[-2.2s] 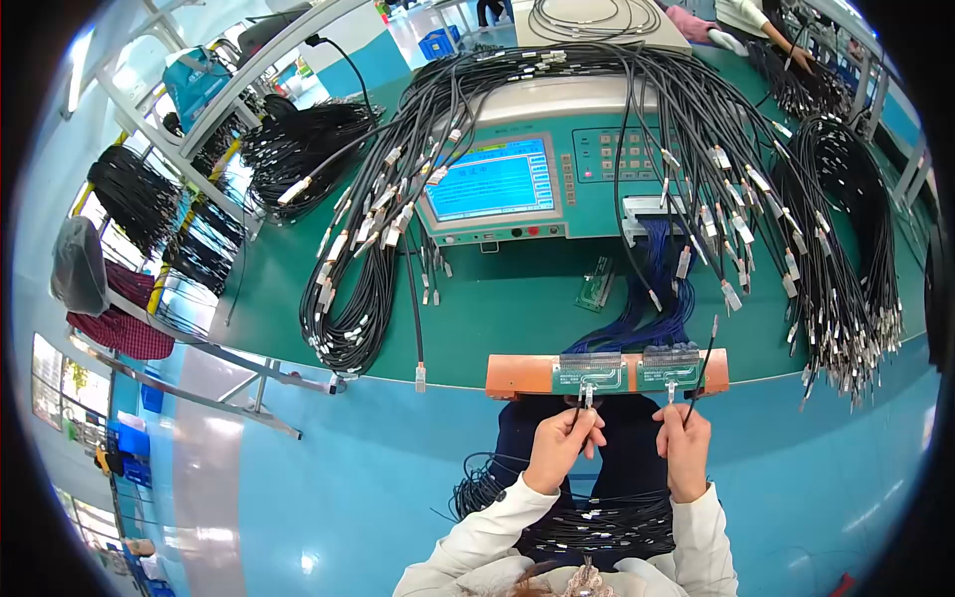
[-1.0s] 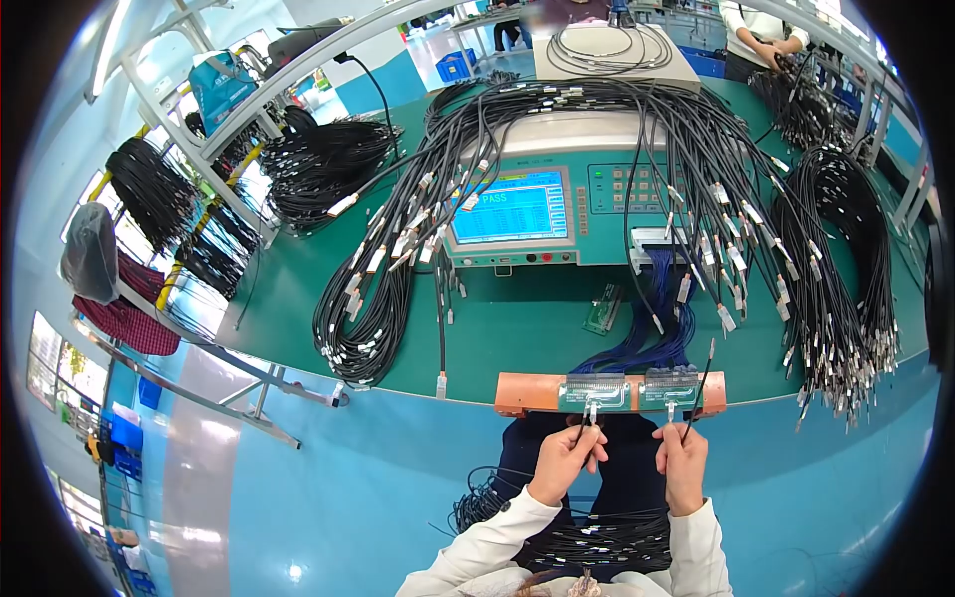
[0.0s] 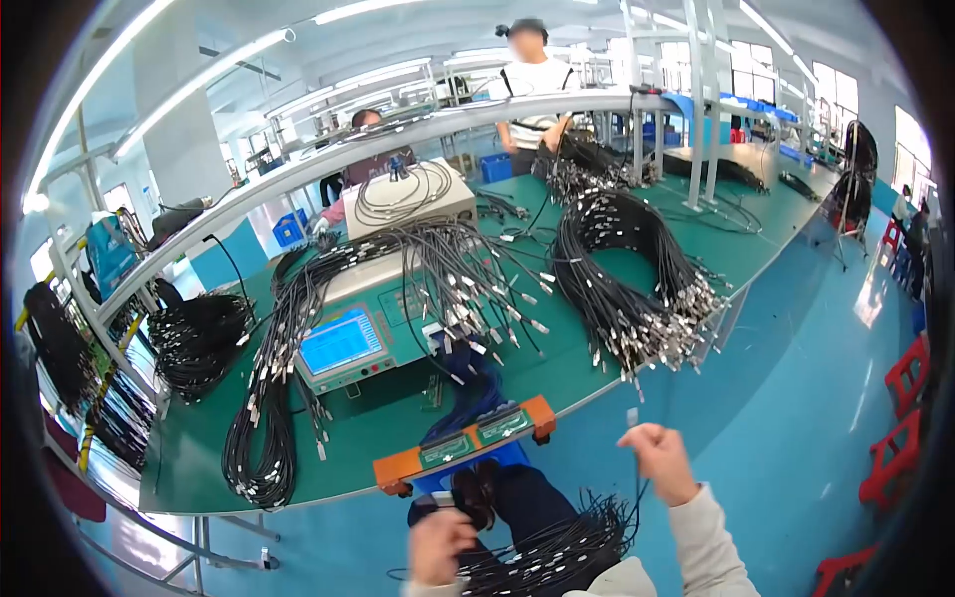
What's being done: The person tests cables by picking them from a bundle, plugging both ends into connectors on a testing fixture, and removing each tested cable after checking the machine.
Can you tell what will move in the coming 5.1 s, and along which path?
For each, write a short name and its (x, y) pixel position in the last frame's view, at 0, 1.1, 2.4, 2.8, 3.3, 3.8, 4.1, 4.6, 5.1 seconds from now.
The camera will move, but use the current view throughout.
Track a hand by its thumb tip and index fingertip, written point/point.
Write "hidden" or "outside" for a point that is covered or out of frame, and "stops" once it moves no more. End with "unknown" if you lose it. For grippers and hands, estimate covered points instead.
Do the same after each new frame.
black cable with metal connectors: (575, 588) (499, 591) (539, 571) (547, 567) (551, 561) (537, 559) (540, 552) (550, 550) (501, 565)
left hand: (444, 517)/(454, 524) (242, 552)/(255, 554) (459, 472)/(468, 475) (457, 469)/(466, 473) (452, 462)/(461, 467) (454, 464)/(462, 468) (454, 464)/(461, 468) (454, 462)/(464, 469) (269, 503)/(272, 506)
right hand: (636, 433)/(628, 447) (674, 380)/(657, 382) (510, 439)/(501, 452) (508, 436)/(501, 450) (506, 435)/(500, 449) (508, 435)/(499, 449) (508, 436)/(499, 450) (506, 436)/(501, 450) (561, 428)/(560, 438)

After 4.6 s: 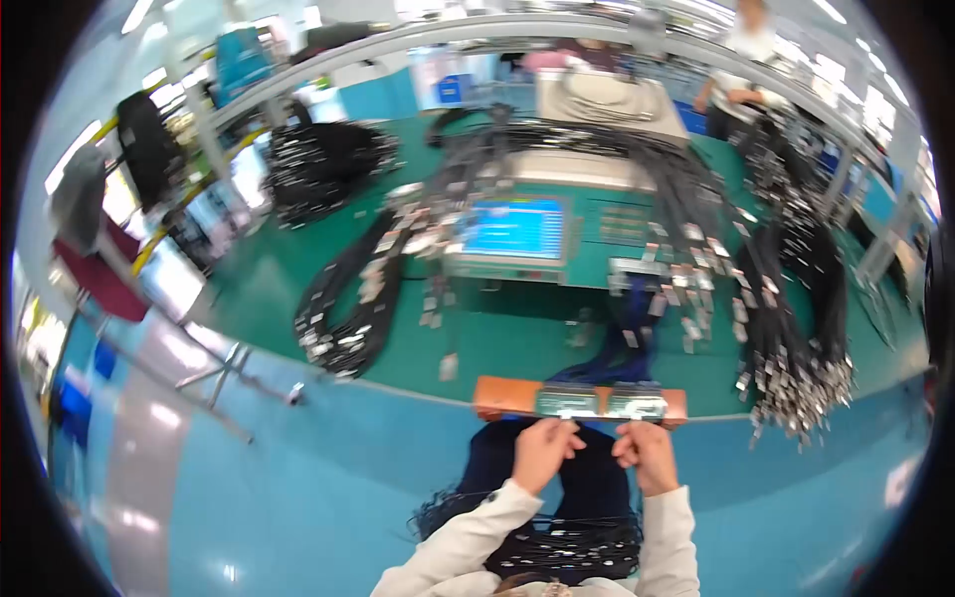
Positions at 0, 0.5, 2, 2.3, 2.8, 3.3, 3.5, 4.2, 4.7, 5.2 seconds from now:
black cable with metal connectors: (589, 545) (538, 536) (538, 536) (538, 536) (538, 536) (538, 536) (538, 536) (535, 569) hidden hidden
black cable with metal connectors: hidden hidden (334, 389) (383, 475) (387, 516) outside (511, 583) (560, 578) (537, 575) (545, 561)
left hand: (573, 424)/(575, 432) (336, 378)/(338, 379) (317, 380)/(333, 388) (369, 462)/(384, 468) (215, 412)/(224, 412) (218, 460)/(224, 457) (347, 459)/(354, 452) (362, 456)/(364, 462) (385, 482)/(398, 471) (526, 458)/(541, 465)
right hand: (637, 421)/(621, 431) (693, 446)/(684, 454) (490, 442)/(478, 447) (395, 367)/(383, 377) (503, 557)/(508, 577) (807, 514)/(794, 520) (719, 477)/(703, 478) (746, 496)/(744, 497) (710, 474)/(699, 470) (640, 438)/(627, 445)

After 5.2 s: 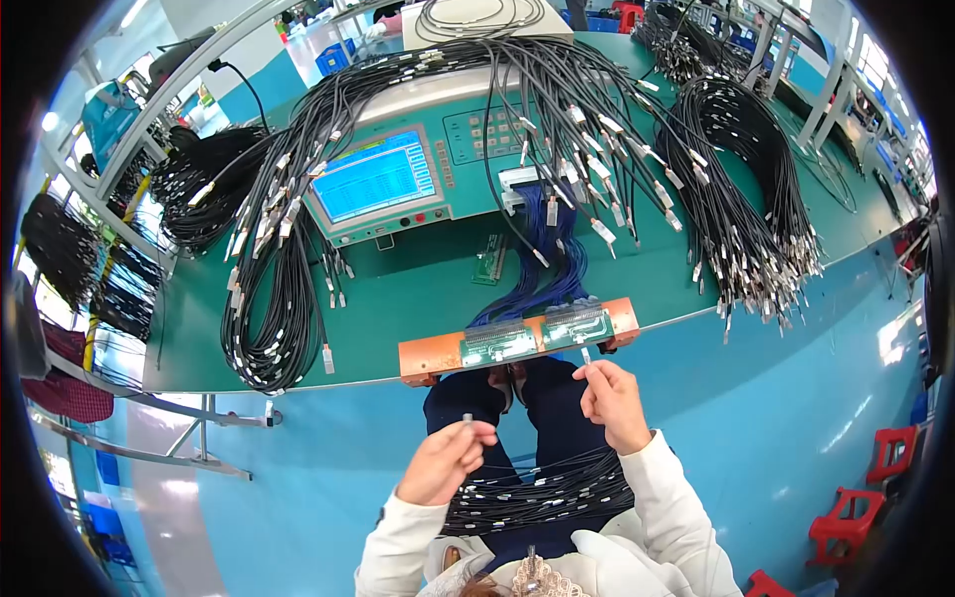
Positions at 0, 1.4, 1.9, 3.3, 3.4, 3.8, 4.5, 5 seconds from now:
black cable with metal connectors: (530, 522) (570, 505) (568, 508) (527, 494) stops
black cable with metal connectors: hidden hidden hidden (252, 378) (235, 382) (384, 518) (452, 546) (528, 545)
left hand: (465, 424)/(484, 427) (503, 376)/(522, 383) (503, 370)/(521, 377) (247, 378)/(252, 386) (229, 379)/(233, 381) (397, 512)/(401, 491) (207, 472)/(212, 476) (460, 442)/(465, 434)

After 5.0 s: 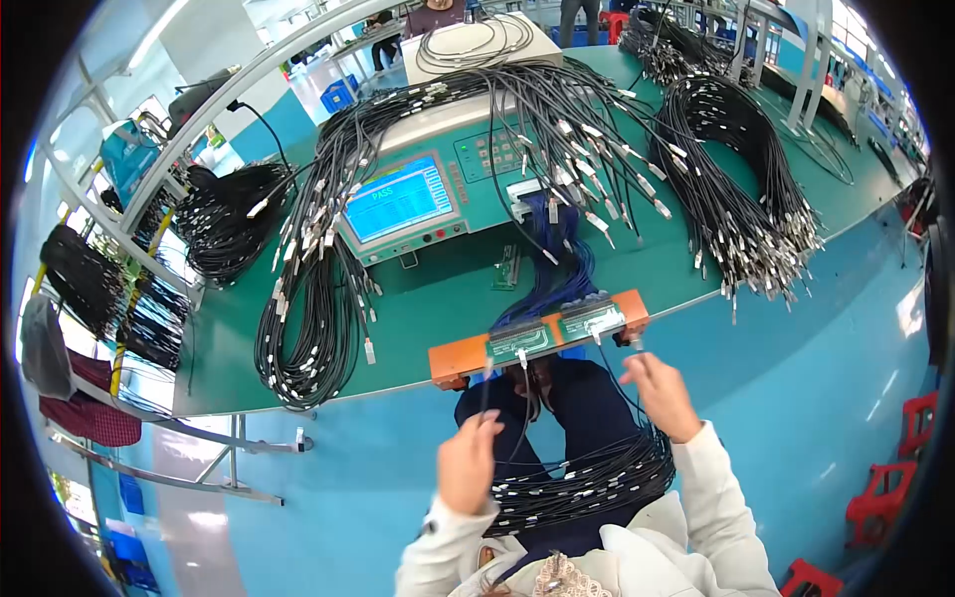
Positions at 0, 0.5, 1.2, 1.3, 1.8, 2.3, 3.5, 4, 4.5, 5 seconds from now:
black cable with metal connectors: (560, 525) (571, 527) (566, 508) (575, 509) (590, 506) (589, 500) (582, 487) (555, 481) stops
black cable with metal connectors: hidden hidden hidden hidden hidden hidden hidden (289, 403) (282, 403) (437, 495)
left hand: (490, 428)/(494, 422) (379, 476)/(384, 472) (499, 410)/(510, 409) (517, 399)/(527, 397) (526, 379)/(540, 386) (525, 373)/(540, 377) (528, 372)/(536, 375) (283, 404)/(289, 415) (280, 398)/(283, 405) (416, 497)/(431, 491)
right hand: (638, 364)/(633, 365) (732, 380)/(740, 375) (614, 359)/(604, 370) (609, 352)/(598, 363) (602, 343)/(590, 354) (600, 340)/(590, 352) (595, 337)/(589, 353) (644, 387)/(637, 392) (520, 450)/(522, 451) (440, 381)/(429, 403)

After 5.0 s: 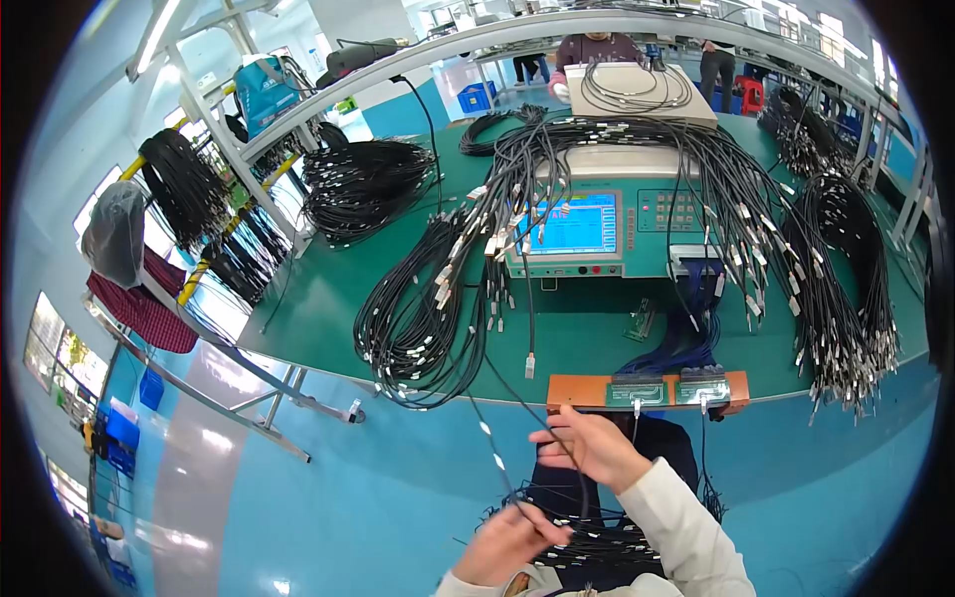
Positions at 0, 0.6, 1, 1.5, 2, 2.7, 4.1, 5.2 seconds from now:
black cable with metal connectors: (612, 525) (612, 525) (612, 525) (624, 555) (614, 570) (675, 495) (645, 540) (653, 528)
black cable with metal connectors: (530, 515) (553, 480) (627, 480) (624, 577) (634, 594) (757, 562) (654, 550) (656, 544)
left hand: (514, 513)/(529, 511) (356, 308)/(374, 311) (307, 342)/(320, 332) (635, 454)/(636, 454) (663, 478)/(682, 469) (355, 516)/(293, 467) (643, 424)/(654, 434) (641, 414)/(649, 421)
right hand: (569, 409)/(547, 427) (738, 508)/(726, 524) (860, 458)/(850, 460) (703, 439)/(701, 448) (677, 483)/(678, 467) (894, 442)/(883, 437) (704, 421)/(696, 432) (704, 414)/(695, 428)

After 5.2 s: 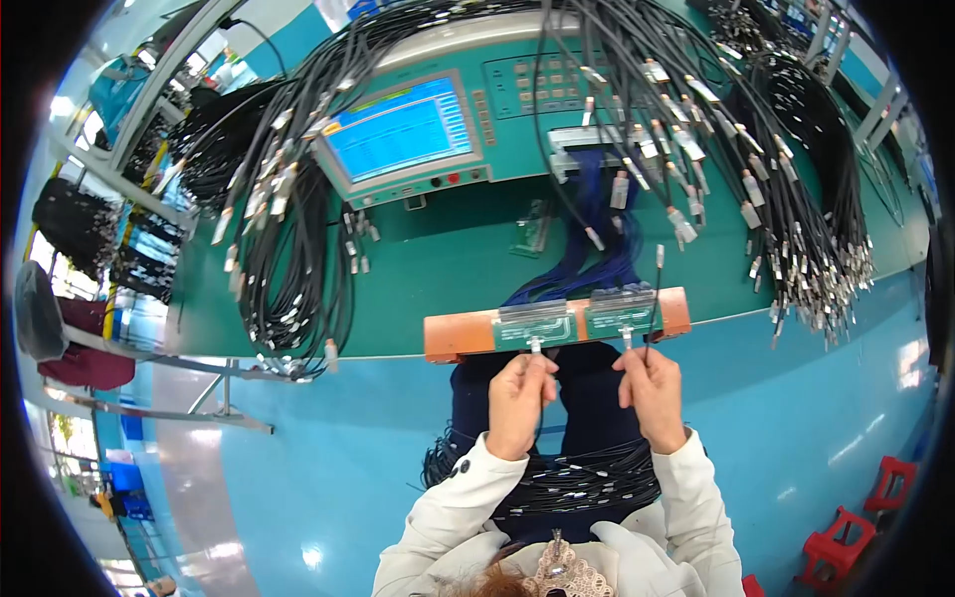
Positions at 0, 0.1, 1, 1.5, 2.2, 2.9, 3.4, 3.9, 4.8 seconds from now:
black cable with metal connectors: (579, 493) (582, 488) (546, 522) (546, 522) (546, 522) (585, 511) (621, 572) hidden hidden
black cable with metal connectors: (579, 522) (581, 515) (559, 557) (571, 549) (599, 547) (605, 504) (628, 563) (530, 538) (557, 532)
left hand: (541, 360)/(554, 367) (541, 358)/(553, 366) (420, 419)/(441, 419) (342, 469)/(367, 468) (444, 462)/(454, 450) (520, 460)/(521, 458) (519, 499)/(513, 488) (314, 447)/(314, 446) (417, 397)/(447, 406)
right hand: (628, 353)/(619, 370) (629, 351)/(621, 369) (709, 381)/(691, 393) (781, 405)/(759, 402) (734, 407)/(714, 418) (650, 438)/(658, 443) (804, 461)/(781, 480) (769, 427)/(759, 439) (730, 384)/(707, 383)

